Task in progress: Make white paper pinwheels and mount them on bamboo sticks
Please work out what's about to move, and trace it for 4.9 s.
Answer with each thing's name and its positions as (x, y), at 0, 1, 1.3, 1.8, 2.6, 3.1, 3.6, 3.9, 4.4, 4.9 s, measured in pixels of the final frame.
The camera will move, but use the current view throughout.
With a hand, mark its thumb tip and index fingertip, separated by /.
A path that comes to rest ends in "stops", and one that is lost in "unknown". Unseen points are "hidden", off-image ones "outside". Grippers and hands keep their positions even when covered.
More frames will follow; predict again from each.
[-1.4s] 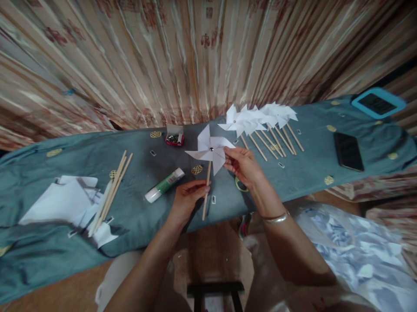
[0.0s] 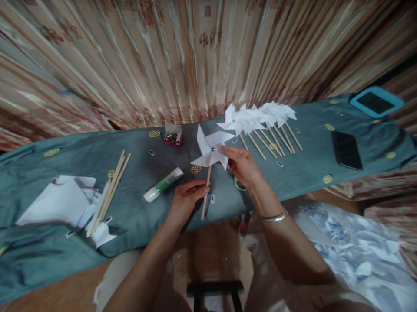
white paper pinwheel on bamboo stick: (212, 153) (208, 151) (206, 150) (205, 149) (214, 155) (212, 154) (207, 152) (206, 150) (204, 150) (213, 155)
right hand: (221, 147)/(219, 153) (219, 148)/(220, 155) (213, 152)/(216, 158) (216, 150)/(214, 153) (224, 142)/(224, 146) (224, 144)/(221, 146) (218, 147)/(218, 153) (214, 150)/(216, 155) (214, 152)/(214, 156) (225, 141)/(224, 146)

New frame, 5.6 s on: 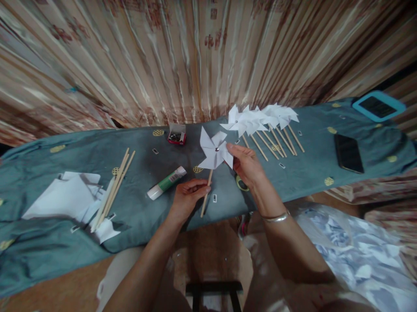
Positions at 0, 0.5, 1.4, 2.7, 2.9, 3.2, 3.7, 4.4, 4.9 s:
white paper pinwheel on bamboo stick: (216, 153) (214, 152) (210, 151) (213, 152) (213, 151) (210, 150) (209, 149) (205, 149) (214, 158)
right hand: (226, 145)/(225, 150) (223, 146)/(222, 151) (219, 150)/(220, 163) (225, 148)/(227, 148) (225, 148)/(227, 149) (222, 150)/(225, 153) (219, 153)/(221, 156) (234, 141)/(234, 154) (226, 144)/(230, 155)

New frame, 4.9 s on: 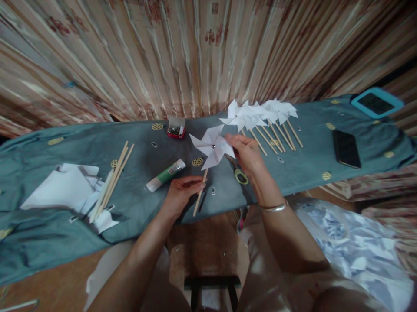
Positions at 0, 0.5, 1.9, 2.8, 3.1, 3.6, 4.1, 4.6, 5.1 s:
white paper pinwheel on bamboo stick: (212, 150) (209, 150) (202, 143) (197, 141) (212, 127) (232, 116) (231, 119) (229, 122) (229, 122)
left hand: (208, 184)/(206, 180) (207, 185)/(204, 180) (204, 177)/(200, 172) (202, 175)/(199, 171) (202, 175)/(201, 170) (203, 176)/(203, 172) (203, 175)/(203, 173) (191, 186)/(193, 183) unknown
right hand: (224, 135)/(228, 147) (222, 141)/(225, 150) (207, 147)/(211, 155) (191, 168)/(197, 169) (204, 154)/(211, 157) (239, 133)/(240, 134) (236, 135)/(237, 135) (207, 166)/(207, 169) (200, 177)/(200, 178)

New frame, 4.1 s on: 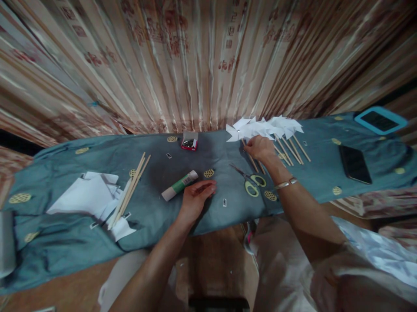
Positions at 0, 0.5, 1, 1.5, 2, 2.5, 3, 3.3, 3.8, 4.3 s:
white paper square: hidden hidden hidden hidden (88, 194) (88, 194) (86, 196) (84, 197) (140, 192) (215, 210)
left hand: (217, 186)/(216, 184) (207, 196)/(208, 193) unknown
right hand: (245, 147)/(246, 148) (220, 177)/(218, 180) (211, 188)/(211, 189) (212, 191)/(211, 189) (214, 193)/(211, 189) (213, 193)/(211, 189) (214, 193)/(211, 190) (214, 193)/(211, 189) (215, 192)/(212, 189) (237, 213)/(226, 206)

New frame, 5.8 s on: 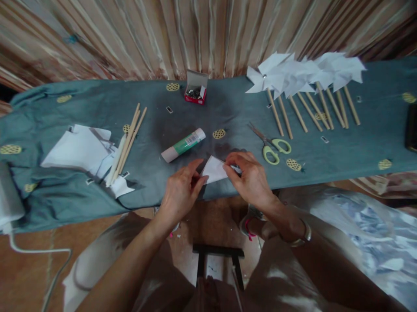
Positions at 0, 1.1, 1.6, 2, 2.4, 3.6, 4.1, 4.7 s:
white paper square: (214, 171) (212, 168) (212, 168) (217, 168) (218, 171) (226, 162) (221, 159) (215, 158)
left hand: (206, 176)/(203, 162) (223, 196)/(229, 177) (223, 199)/(227, 176) (219, 196)/(226, 178) (198, 201)/(206, 183) (206, 185)/(211, 172) (214, 183)/(218, 166) (212, 184)/(208, 164)
right hand: (226, 166)/(225, 168) (227, 163)/(225, 169) (226, 164)/(224, 167) (232, 169)/(232, 156) (242, 169)/(239, 159) (238, 169)/(239, 171) (226, 160)/(218, 160) (208, 156)/(211, 156)

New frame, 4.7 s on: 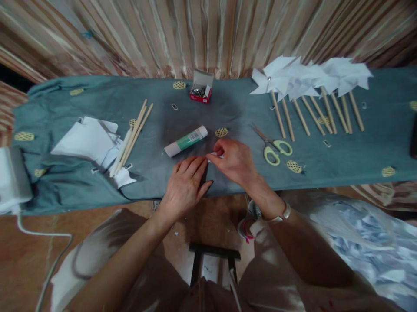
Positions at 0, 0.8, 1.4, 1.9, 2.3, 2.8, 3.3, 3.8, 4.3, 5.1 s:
white paper square: (216, 155) (218, 158) (215, 159) (218, 159) (230, 158) (229, 169) (229, 161) (230, 169) (228, 173) (226, 168)
left hand: (212, 181)/(209, 161) (208, 181)/(207, 163) (214, 184)/(215, 164) (211, 184)/(210, 164) (207, 177)/(205, 159) (219, 173)/(231, 151) (224, 175)/(228, 174) (219, 184)/(226, 180) (220, 181)/(221, 179) (228, 199)/(239, 178)
right hand: (209, 153)/(212, 153) (222, 146)/(221, 148) (214, 152)/(218, 154) (223, 147)/(223, 149) (246, 144)/(240, 143) (228, 165)/(224, 152) (242, 160)/(238, 148) (243, 178)/(233, 179) (241, 178)/(238, 180) (236, 170)/(235, 166)

